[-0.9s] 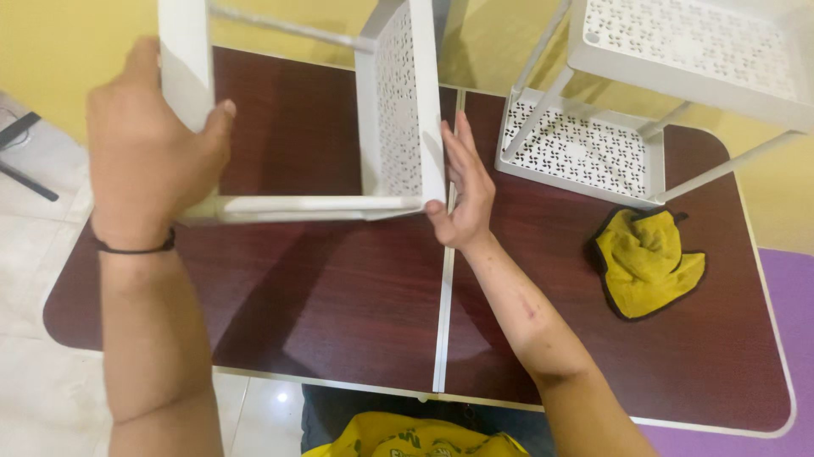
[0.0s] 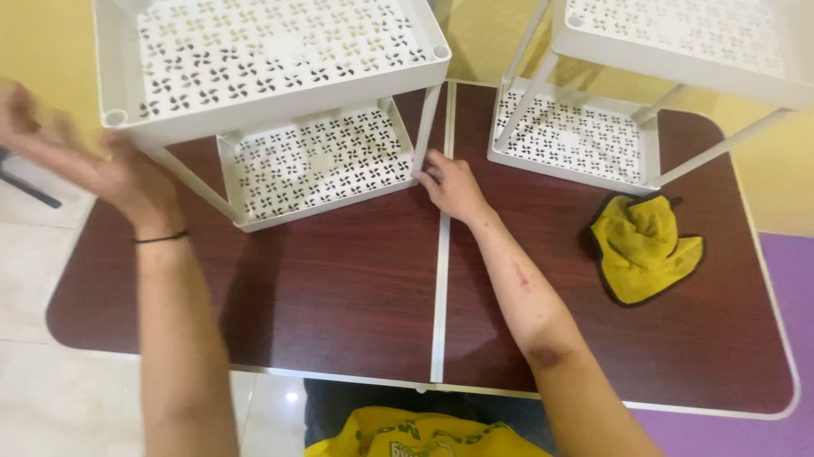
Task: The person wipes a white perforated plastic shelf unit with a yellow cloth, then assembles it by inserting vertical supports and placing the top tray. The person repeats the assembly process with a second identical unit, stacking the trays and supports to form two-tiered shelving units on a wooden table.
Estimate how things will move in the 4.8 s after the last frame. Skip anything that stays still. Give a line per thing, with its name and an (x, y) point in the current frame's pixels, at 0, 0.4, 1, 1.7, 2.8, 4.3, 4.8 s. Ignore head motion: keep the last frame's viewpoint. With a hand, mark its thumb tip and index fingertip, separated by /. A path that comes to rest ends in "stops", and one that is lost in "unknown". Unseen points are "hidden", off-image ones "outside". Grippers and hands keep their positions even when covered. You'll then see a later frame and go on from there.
white two-tier plastic shelf unit: (295, 112) (345, 90) (333, 94) (335, 73) outside (664, 42) (649, 37)
left hand: (134, 137)/(73, 81) (146, 131)/(195, 104) (215, 163)/(249, 170) (301, 157)/(260, 145) (589, 17)/outside (593, 77)/outside (587, 72)/outside
right hand: (413, 175)/(420, 160) (438, 160)/(453, 159) (446, 147)/(445, 139) (431, 156)/(442, 138) (803, 47)/outside outside (804, 79)/(801, 73)

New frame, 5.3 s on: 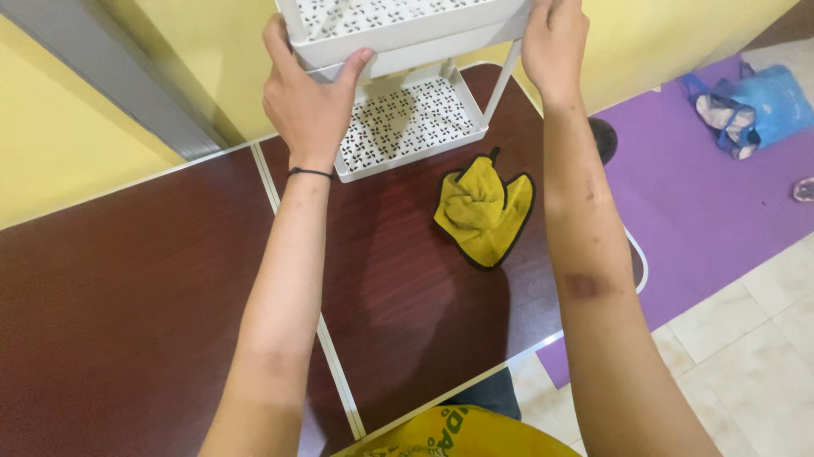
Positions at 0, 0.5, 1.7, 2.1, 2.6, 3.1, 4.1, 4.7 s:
yellow and grey cloth: (482, 209) (484, 215) (391, 238) (391, 224) (389, 225) (387, 222) (386, 233) (474, 188)
left hand: (367, 52)/(277, 10) (450, 218)/(428, 188) (378, 284)/(366, 275) (370, 254)/(335, 212) (341, 208)/(334, 200) (384, 252)/(378, 221) (370, 225)/(363, 193) (460, 228)/(459, 192)
right hand: outside (468, 207)/(485, 183) (461, 270)/(448, 259) (429, 196)/(439, 164) (430, 192)/(437, 172) (419, 207)/(434, 191) (403, 223)/(390, 191) (474, 197)/(494, 170)

